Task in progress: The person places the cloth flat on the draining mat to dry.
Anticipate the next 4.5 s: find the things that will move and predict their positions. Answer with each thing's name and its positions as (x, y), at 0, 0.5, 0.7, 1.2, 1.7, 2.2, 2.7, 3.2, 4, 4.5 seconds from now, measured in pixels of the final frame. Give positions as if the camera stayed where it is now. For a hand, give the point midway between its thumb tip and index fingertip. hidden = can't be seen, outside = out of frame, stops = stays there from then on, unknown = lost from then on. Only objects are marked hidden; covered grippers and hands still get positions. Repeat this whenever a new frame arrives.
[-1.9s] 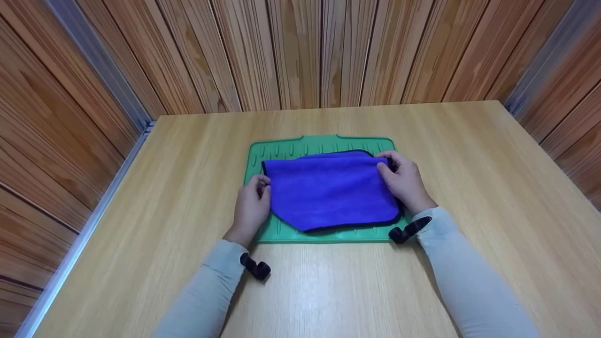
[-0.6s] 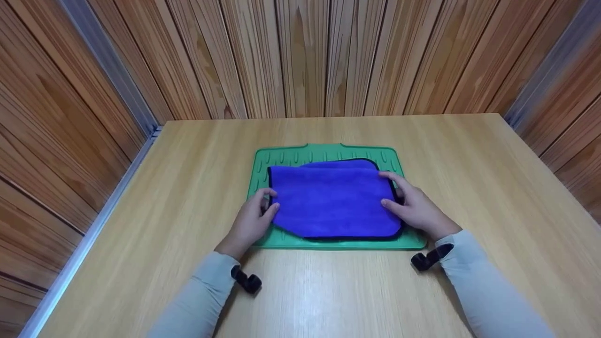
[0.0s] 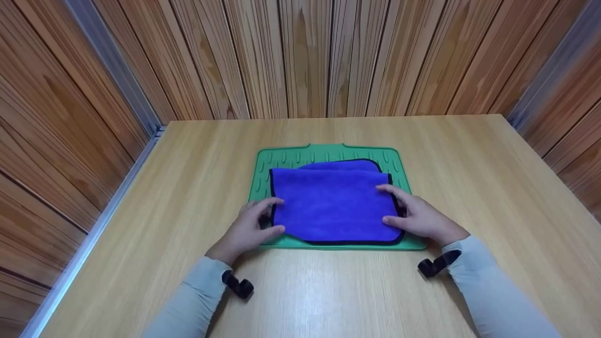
left hand: (289, 215) (286, 212) (286, 213) (285, 215) (283, 211) (283, 210) (285, 212) (284, 213) (283, 211) (284, 199)
right hand: (383, 203) (384, 204) (383, 206) (382, 209) (382, 206) (381, 207) (382, 208) (382, 208) (383, 205) (378, 190)

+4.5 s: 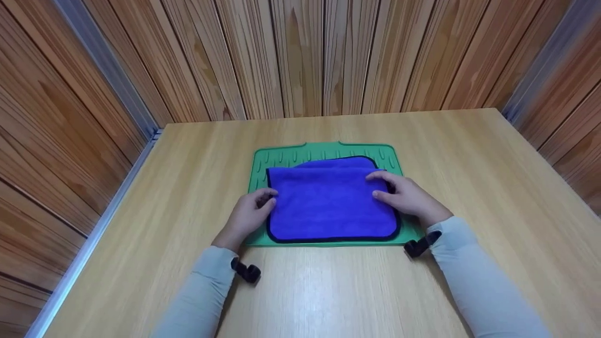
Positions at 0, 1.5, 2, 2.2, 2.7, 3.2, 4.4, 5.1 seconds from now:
left hand: (282, 198) (277, 175) (274, 166) (275, 163) (273, 164) (280, 161) stops
right hand: (374, 187) (379, 163) (380, 159) (377, 160) (377, 155) stops

